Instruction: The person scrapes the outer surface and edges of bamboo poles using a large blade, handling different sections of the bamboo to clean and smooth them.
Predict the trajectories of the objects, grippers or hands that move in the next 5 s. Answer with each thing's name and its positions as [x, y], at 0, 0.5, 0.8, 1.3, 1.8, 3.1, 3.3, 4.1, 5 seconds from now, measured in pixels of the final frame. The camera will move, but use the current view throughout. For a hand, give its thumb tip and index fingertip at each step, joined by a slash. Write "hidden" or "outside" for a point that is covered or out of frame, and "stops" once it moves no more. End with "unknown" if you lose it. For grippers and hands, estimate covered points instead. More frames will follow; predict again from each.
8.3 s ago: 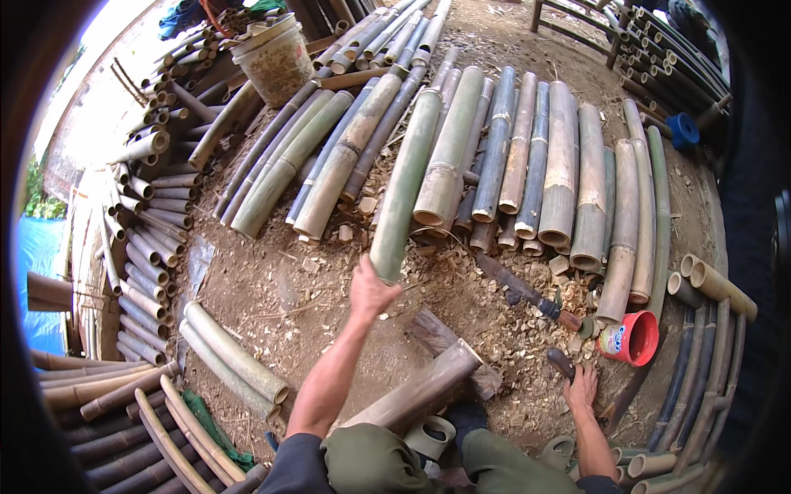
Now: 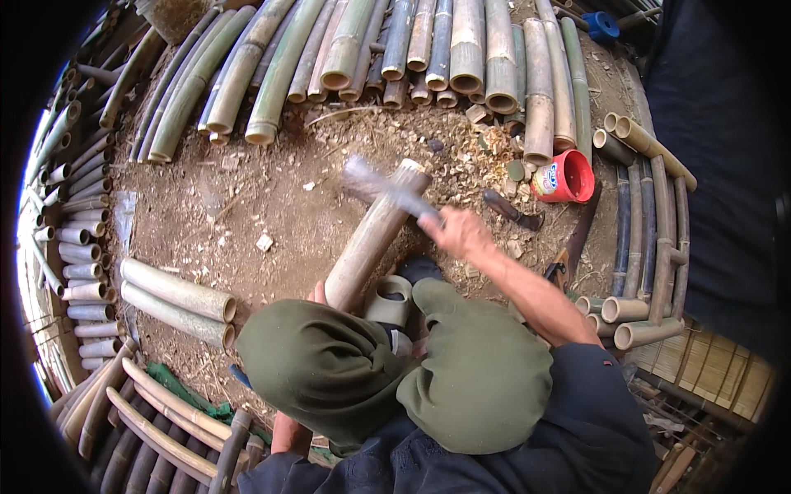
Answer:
brown bamboo pole: hidden hidden hidden [363, 244] [368, 240] [334, 242] [331, 242] [409, 206] [409, 206]
green bamboo pole: [283, 59] [283, 59] [283, 59] [283, 59] [283, 59] [283, 59] [283, 59] [269, 84] [278, 272]
machete with wrapped handle: [402, 198] [450, 159] [475, 155] [401, 238] [415, 183] [451, 150] [460, 166] [460, 194] hidden
right hand: [422, 222]/[447, 229] [457, 183]/[468, 199] [471, 175]/[478, 198] [423, 247]/[443, 233] [429, 215]/[447, 229] [469, 174]/[483, 188] [469, 194]/[480, 203] [472, 231]/[485, 205] [306, 263]/[259, 251]

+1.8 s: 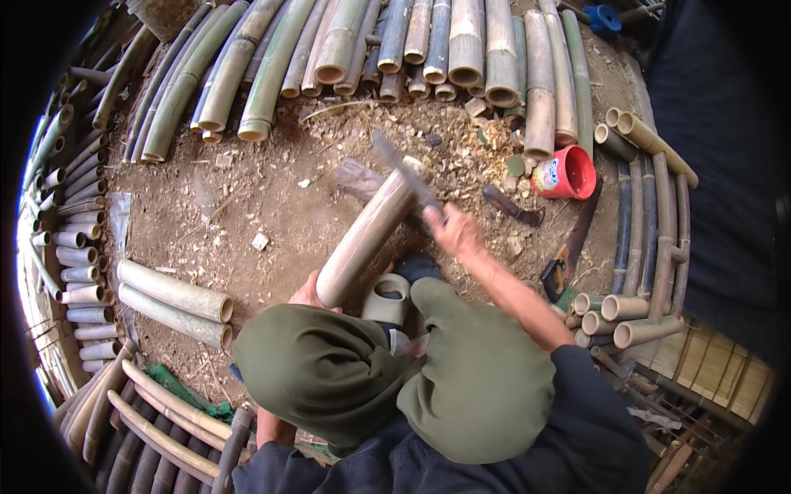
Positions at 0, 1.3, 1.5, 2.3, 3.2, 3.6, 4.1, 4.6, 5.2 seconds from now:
brown bamboo pole: [362, 241] [328, 242] [325, 242] [405, 204] stops
green bamboo pole: [277, 59] [277, 59] [277, 59] [259, 81] [271, 275] [321, 244] [332, 225] [323, 228] [325, 203]
machete with wrapped handle: [412, 179] [448, 144] [458, 161] [458, 190] hidden hidden [466, 198] [466, 198] [458, 192]
right hand: [425, 213]/[445, 226] [467, 170]/[481, 184] [467, 189]/[478, 198] [470, 228]/[484, 201] [300, 264]/[251, 255] [307, 270]/[279, 258] [306, 253]/[299, 234] [293, 249]/[287, 233] [472, 247]/[488, 222]

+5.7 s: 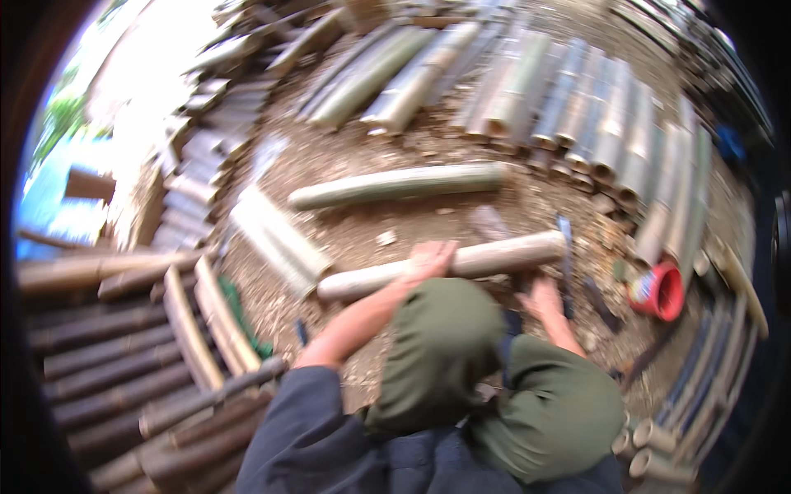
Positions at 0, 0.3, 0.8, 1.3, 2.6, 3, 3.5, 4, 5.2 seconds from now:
brown bamboo pole: [445, 263] [424, 290] [435, 300] [454, 294] [426, 297] stops
machete with wrapped handle: [567, 266] [567, 266] [571, 272] [611, 269] [515, 238] [498, 225] [501, 249] [500, 240] [505, 255]
left hand: [450, 264]/[458, 239] [433, 291]/[440, 266] [426, 321]/[431, 280] [450, 299]/[459, 263] [452, 326]/[461, 288] stops
right hand: [522, 296]/[544, 269] [506, 321]/[531, 292] [557, 327]/[575, 308] [614, 312]/[623, 297] [537, 301]/[544, 285] [522, 296]/[531, 280] [524, 303]/[532, 291] [521, 298]/[529, 288] [527, 306]/[535, 297]

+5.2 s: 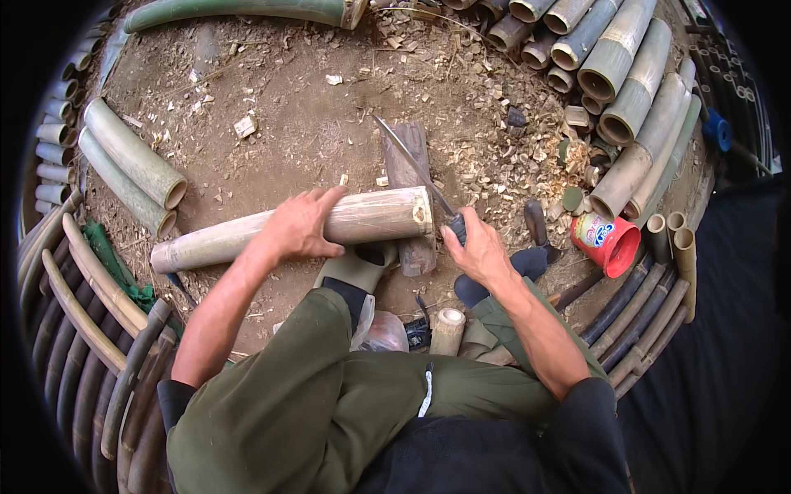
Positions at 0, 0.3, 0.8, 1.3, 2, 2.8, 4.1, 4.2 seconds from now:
machete with wrapped handle: [423, 177] [406, 139] [422, 176] [412, 159] [422, 170] [406, 128] [420, 169] [420, 130]

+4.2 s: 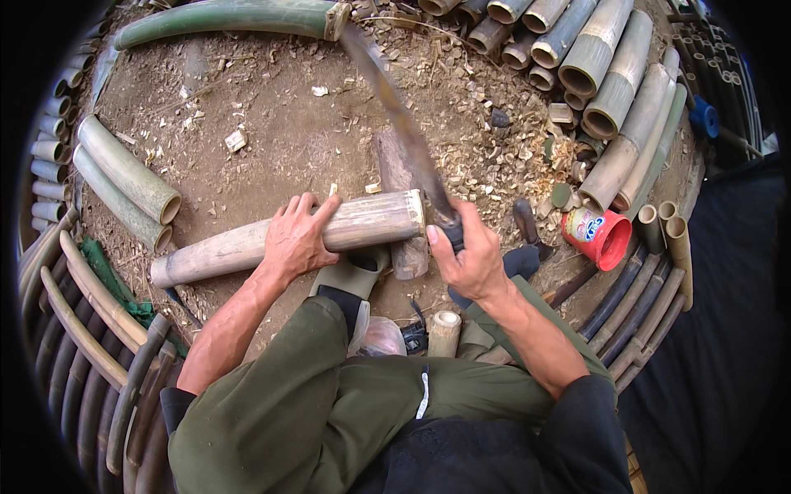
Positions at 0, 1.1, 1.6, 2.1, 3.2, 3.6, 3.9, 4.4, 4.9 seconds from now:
brown bamboo pole: [289, 237] [291, 235] [292, 235] [295, 237] [295, 238] [294, 238] [294, 239] [297, 251] [299, 250]
machete with wrapped handle: [408, 136] [410, 131] [406, 170] [420, 177] [412, 145] [431, 133] [416, 177] [418, 161] [413, 199]
left hand: [330, 254]/[337, 200] [318, 258]/[331, 201] [319, 253]/[330, 198] [323, 254]/[333, 194] [320, 262]/[336, 200] [319, 258]/[334, 198] [321, 265]/[338, 206] [319, 275]/[331, 218] [319, 273]/[331, 217]
right hand: [430, 228]/[443, 207] [433, 234]/[450, 211] [439, 232]/[455, 215] [442, 228]/[455, 214] [439, 233]/[455, 207] [439, 233]/[456, 207] [441, 235]/[454, 218] [444, 254]/[460, 228] [442, 252]/[456, 231]

